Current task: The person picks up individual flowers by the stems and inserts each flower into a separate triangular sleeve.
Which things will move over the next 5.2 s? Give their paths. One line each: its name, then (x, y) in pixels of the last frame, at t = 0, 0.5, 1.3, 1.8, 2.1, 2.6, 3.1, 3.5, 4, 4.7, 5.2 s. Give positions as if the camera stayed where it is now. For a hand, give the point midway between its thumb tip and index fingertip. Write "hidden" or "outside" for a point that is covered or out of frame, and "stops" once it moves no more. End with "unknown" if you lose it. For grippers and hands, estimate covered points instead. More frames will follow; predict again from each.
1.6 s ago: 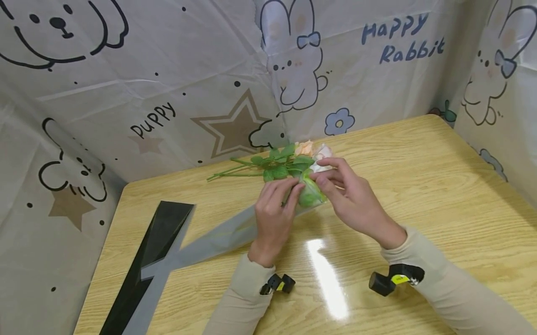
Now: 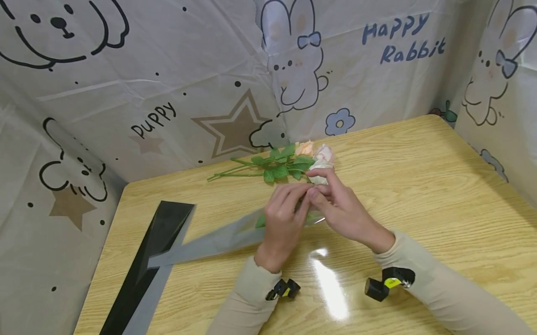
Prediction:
green rose: (309, 215) (317, 209) (329, 201) (337, 201) (298, 176) (287, 195) (299, 205) (298, 203) stops
gray triangular sleeve: (237, 234) (238, 234) (282, 240) (288, 264) (279, 249) (310, 264) (309, 269) (308, 266) stops
black triangular sleeve: (146, 257) (146, 257) (146, 257) (146, 257) (146, 257) (146, 257) (146, 257) (146, 257) (146, 257) (171, 247) (168, 241)
left hand: (306, 188) (309, 189) (300, 195) (300, 209) (272, 192) (279, 211) (286, 218) (285, 215) (261, 213) (174, 196) (165, 205)
right hand: (300, 181) (307, 178) (331, 159) (340, 151) (345, 148) (329, 168) (320, 182) stops

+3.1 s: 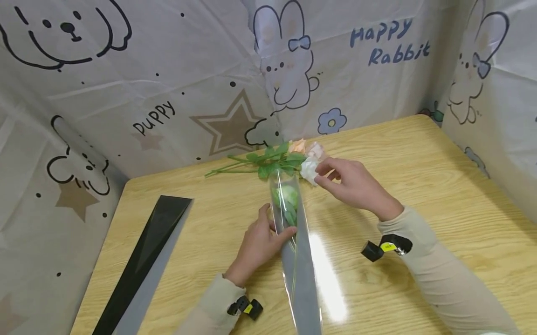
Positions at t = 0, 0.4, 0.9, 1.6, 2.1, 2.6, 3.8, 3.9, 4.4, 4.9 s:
black triangular sleeve: (143, 258) (143, 258) (143, 258) (168, 236) (166, 232) (165, 233) (163, 234) (164, 234) (145, 245) (163, 248)
left hand: (277, 212) (277, 209) (254, 207) (172, 191) (164, 199) (162, 206) (164, 196) (166, 193) (186, 184) (219, 188)

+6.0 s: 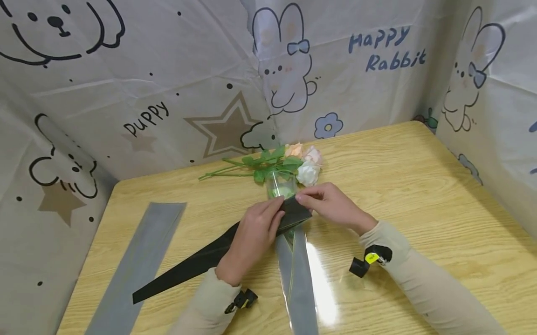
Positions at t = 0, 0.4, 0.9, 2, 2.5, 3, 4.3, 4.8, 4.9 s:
white rose: (308, 174) (308, 174) (308, 174) (308, 174) (308, 174) (308, 174) hidden hidden (313, 154)
left hand: (279, 204) (284, 203) (285, 205) (275, 198) (276, 199) (273, 197) (269, 198) stops
right hand: (290, 199) (292, 199) (289, 201) (294, 200) (293, 196) (293, 169) (279, 166) stops

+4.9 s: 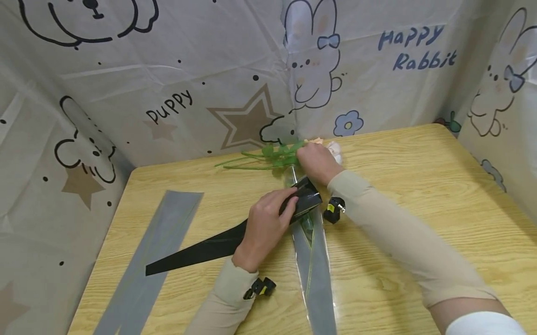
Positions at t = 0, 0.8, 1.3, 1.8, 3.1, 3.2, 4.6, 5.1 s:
white rose: (334, 152) (347, 138) (355, 132) (360, 128) (355, 136) (355, 131) (387, 115) (411, 110)
right hand: (297, 159) (305, 146) (314, 142) (318, 138) (321, 151) (319, 146) (353, 134) (369, 129)

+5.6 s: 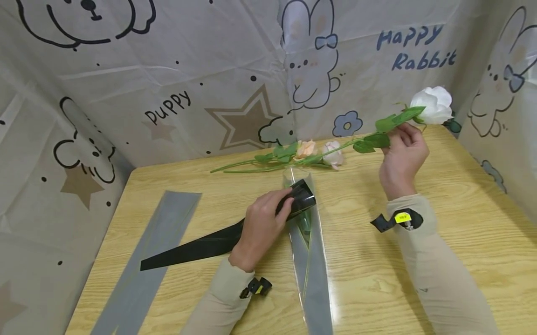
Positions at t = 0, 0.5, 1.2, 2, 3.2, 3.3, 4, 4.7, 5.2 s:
white rose: (430, 106) (441, 103) (438, 97) (406, 105) (352, 125) (351, 126) (333, 138) (324, 146) (318, 154)
right hand: (382, 124) (388, 122) (385, 121) (362, 131) (322, 155) (321, 157) (306, 167) (301, 173) (299, 182)

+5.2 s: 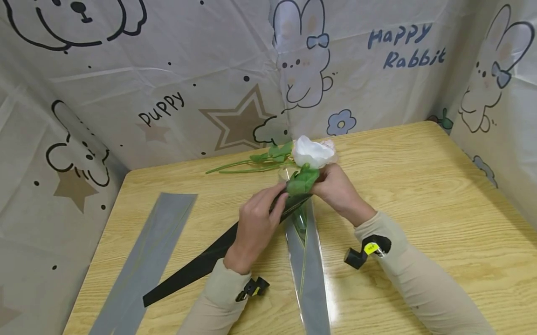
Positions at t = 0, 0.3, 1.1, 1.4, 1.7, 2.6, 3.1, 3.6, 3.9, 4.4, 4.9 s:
black triangular sleeve: (225, 246) (224, 247) (223, 245) (221, 248) (220, 248) (221, 248) (225, 252) (230, 254) (260, 255) (264, 258) (256, 254)
white rose: (312, 153) (311, 154) (312, 151) (312, 155) (314, 158) (316, 159) (310, 156) (302, 155) (301, 156) (297, 162) (302, 166)
right hand: (294, 181) (294, 184) (308, 183) (305, 187) (311, 179) (314, 184) (297, 189) (294, 187) (294, 187) (291, 193) (294, 197)

